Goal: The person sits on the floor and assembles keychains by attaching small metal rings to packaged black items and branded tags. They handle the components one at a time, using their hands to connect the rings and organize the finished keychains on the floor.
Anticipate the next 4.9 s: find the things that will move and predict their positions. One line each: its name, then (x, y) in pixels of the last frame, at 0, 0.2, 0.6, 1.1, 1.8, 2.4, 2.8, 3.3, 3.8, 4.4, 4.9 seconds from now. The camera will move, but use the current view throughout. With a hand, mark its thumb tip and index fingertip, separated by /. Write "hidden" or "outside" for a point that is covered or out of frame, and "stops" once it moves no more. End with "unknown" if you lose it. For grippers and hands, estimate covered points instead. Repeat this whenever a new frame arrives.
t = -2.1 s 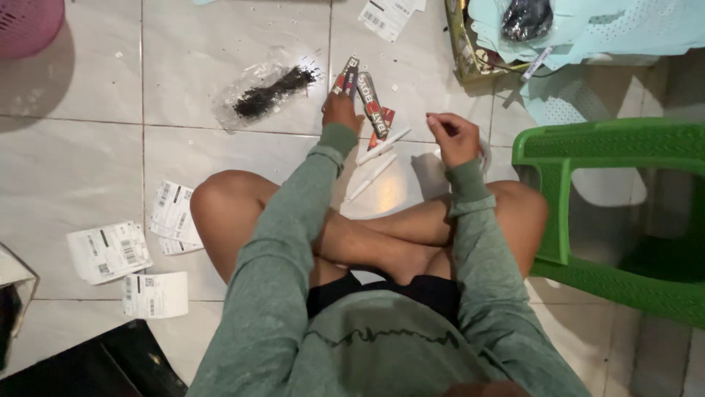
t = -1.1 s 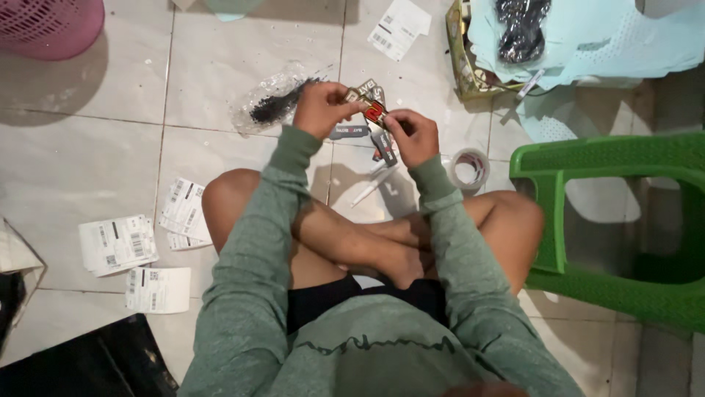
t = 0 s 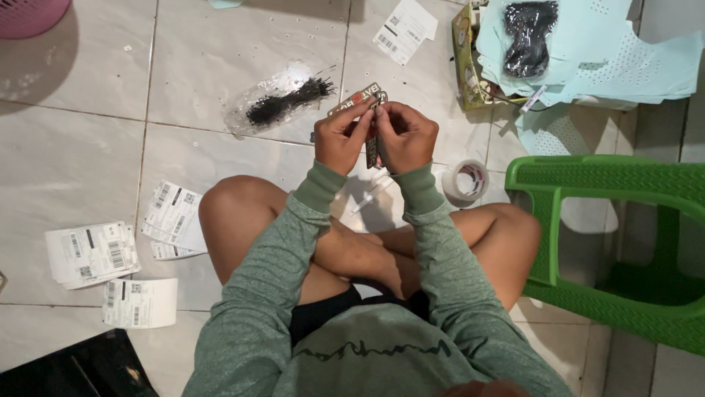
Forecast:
Bat Boys hang tag: (372, 138) (372, 138) (375, 147) (393, 154) (392, 150) (371, 157) (360, 172) stops
Bat Boys hang tag: (382, 118) (382, 118) (382, 118) (382, 118) (382, 118) (382, 118) (382, 118) (382, 118) (382, 118) (373, 110) (339, 119)
Bat Boys hang tag with dark back: (337, 139) (337, 139) (337, 139) (337, 139) (337, 139) (337, 139) (340, 137) (349, 116) (355, 114) (339, 118) (326, 139)
left hand: (369, 116)/(371, 98) (369, 116)/(371, 98) (372, 121)/(376, 104) (372, 127)/(380, 110) (371, 125)/(375, 120) (295, 131)/(294, 129) (301, 130)/(296, 125) (334, 110)/(331, 108) (355, 111)/(358, 104) (338, 114)/(339, 121) (332, 99)/(344, 104)
right hand: (380, 108)/(380, 108) (380, 110)/(382, 109) (381, 115)/(383, 113) (387, 120)/(385, 118) (376, 130)/(381, 114) (350, 158)/(360, 147) (343, 145)/(343, 132) (355, 123)/(356, 124) (359, 130)/(357, 122) (376, 119)/(369, 127) (354, 127)/(352, 131)

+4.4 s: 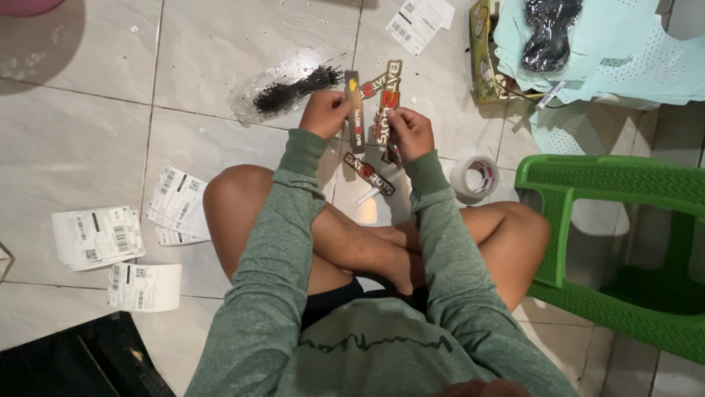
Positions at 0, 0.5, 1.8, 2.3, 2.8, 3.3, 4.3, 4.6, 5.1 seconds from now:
Bat Boys hang tag: (388, 103) (352, 109) (392, 130) (396, 147) (397, 150) (397, 149) (404, 133) (394, 140) (386, 138)
Bat Boys hang tag with dark back: (355, 111) (341, 142) stops
left hand: (351, 105)/(352, 112) (346, 89)/(358, 95) (388, 109)/(400, 108) (403, 116)/(406, 110) (403, 118)/(402, 120) (404, 118)/(402, 123) (405, 120)/(404, 114) (395, 110)/(403, 108) (384, 107)/(389, 100)
right hand: (391, 112)/(383, 121) (367, 119)/(366, 123) (430, 92)/(428, 89) (414, 108)/(413, 105) (410, 109)/(410, 109) (412, 109)/(411, 111) (412, 112)/(414, 108) (415, 115)/(417, 108) (404, 110)/(407, 100)

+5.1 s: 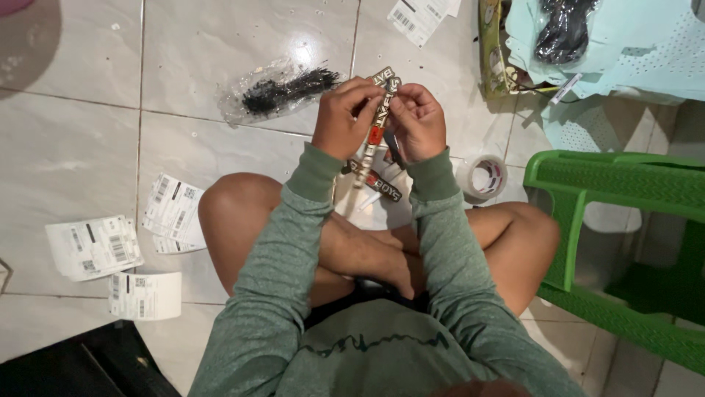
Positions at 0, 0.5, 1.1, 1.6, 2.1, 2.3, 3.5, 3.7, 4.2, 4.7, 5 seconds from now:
Bat Boys hang tag: (377, 133) (400, 165) (371, 189) (378, 195) stops
Bat Boys hang tag with dark back: (332, 135) (332, 135) (331, 134) (326, 121) (299, 79) (297, 76) (399, 133) (403, 142) (399, 145) stops
left hand: (376, 98)/(381, 90) (327, 110)/(326, 111) (339, 132)/(323, 127) (335, 128)/(323, 125) (298, 78)/(297, 80) (294, 75)/(293, 79) (400, 113)/(395, 95) (408, 114)/(401, 104) (405, 113)/(400, 110) stops
right hand: (397, 100)/(401, 89) (398, 133)/(394, 122) (352, 182)/(359, 158) (355, 147)/(361, 138) (342, 86)/(345, 81) (335, 86)/(339, 84) (427, 96)/(421, 92) (430, 98)/(428, 90) (421, 101)/(419, 101) (416, 102)/(415, 100) (415, 101)/(415, 101)

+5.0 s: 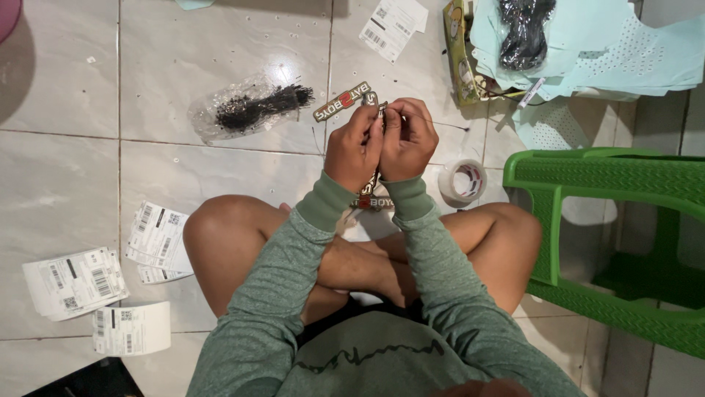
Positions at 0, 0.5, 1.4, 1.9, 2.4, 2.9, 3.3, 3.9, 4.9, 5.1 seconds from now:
Bat Boys hang tag: (352, 185) (352, 185) (352, 185) (352, 185) (352, 185) (352, 185) (361, 191) (331, 179) (344, 192) (340, 196)
Bat Boys hang tag: (365, 202) (365, 202) (365, 202) (365, 202) (365, 202) (365, 202) (366, 195) (328, 195) (336, 200) (333, 202)
Bat Boys hang tag with dark back: (378, 150) (378, 150) (376, 143) (385, 151) (380, 193) (357, 195) (359, 191) (323, 157) (332, 167) (329, 171)
white pen-like stick: (394, 157) (394, 157) (394, 157) (394, 157) (394, 157) (394, 157) (394, 157) (398, 167) (447, 103) (435, 127)
white pen-like stick: hidden hidden hidden hidden (366, 217) (366, 217) (366, 217) (366, 217) (459, 122) (459, 130)
left hand: (380, 122)/(379, 112) (379, 121)/(378, 111) (369, 113)/(374, 100) (355, 103)/(355, 103) (312, 134)/(308, 133) (325, 186)/(317, 140) (337, 198)/(346, 176) (318, 157)/(313, 146) (323, 165)/(315, 145) (313, 157)/(305, 140)
right hand: (391, 108)/(392, 108) (390, 107)/(390, 106) (385, 108)/(382, 98) (389, 109)/(387, 98) (372, 166)/(371, 155) (362, 211)/(363, 177) (363, 201)/(364, 187) (383, 199)/(378, 179) (453, 114)/(451, 97) (448, 126)/(454, 114)

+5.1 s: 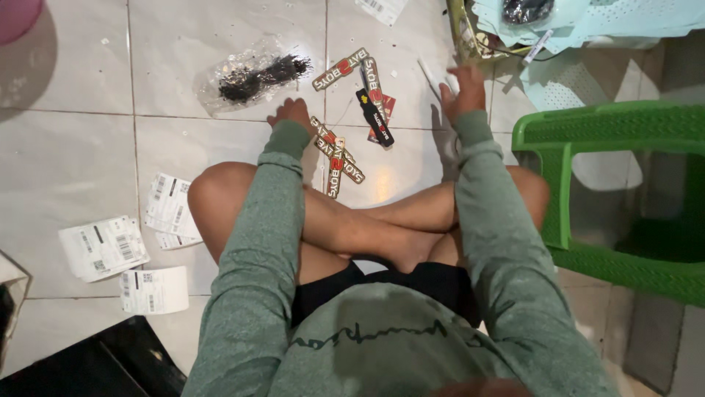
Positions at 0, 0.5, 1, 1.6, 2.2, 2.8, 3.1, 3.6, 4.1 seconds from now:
clear bag of black string fasteners: (256, 79) (256, 79) (251, 78) (242, 78) (248, 74) (243, 76) stops
Bat Boys hang tag: (340, 69) (340, 69) (334, 75) (314, 67) (270, 69) (262, 68) (300, 73) (370, 92) (353, 69)
left hand: (313, 128)/(304, 112) (301, 91)/(294, 89) (305, 72)/(294, 67) (297, 48)/(300, 49) (277, 69)/(255, 61) (268, 68)/(256, 64) (288, 44)/(299, 47) (379, 88)/(380, 89) (327, 48)/(332, 51)
right hand: (444, 87)/(450, 73) (359, 100)/(359, 95) (333, 75)/(333, 69) (335, 67)/(334, 63) (309, 58)/(295, 45) (379, 40)/(379, 38) (395, 66)/(392, 67) (395, 73)/(394, 72) (394, 89)/(392, 88)

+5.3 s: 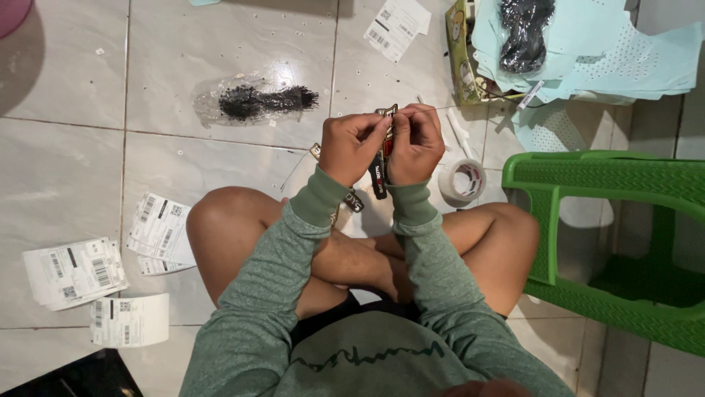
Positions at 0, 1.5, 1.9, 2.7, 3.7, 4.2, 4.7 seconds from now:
Bat Boys hang tag: (380, 127) (384, 128) (385, 128) (383, 129) (371, 130) (359, 130) (362, 141)
right hand: (398, 113)/(398, 115) (404, 118)/(405, 121) (404, 118)/(404, 119) (403, 118)/(404, 117) (403, 120)/(398, 126) (397, 134)/(414, 122) (393, 122)/(396, 120)

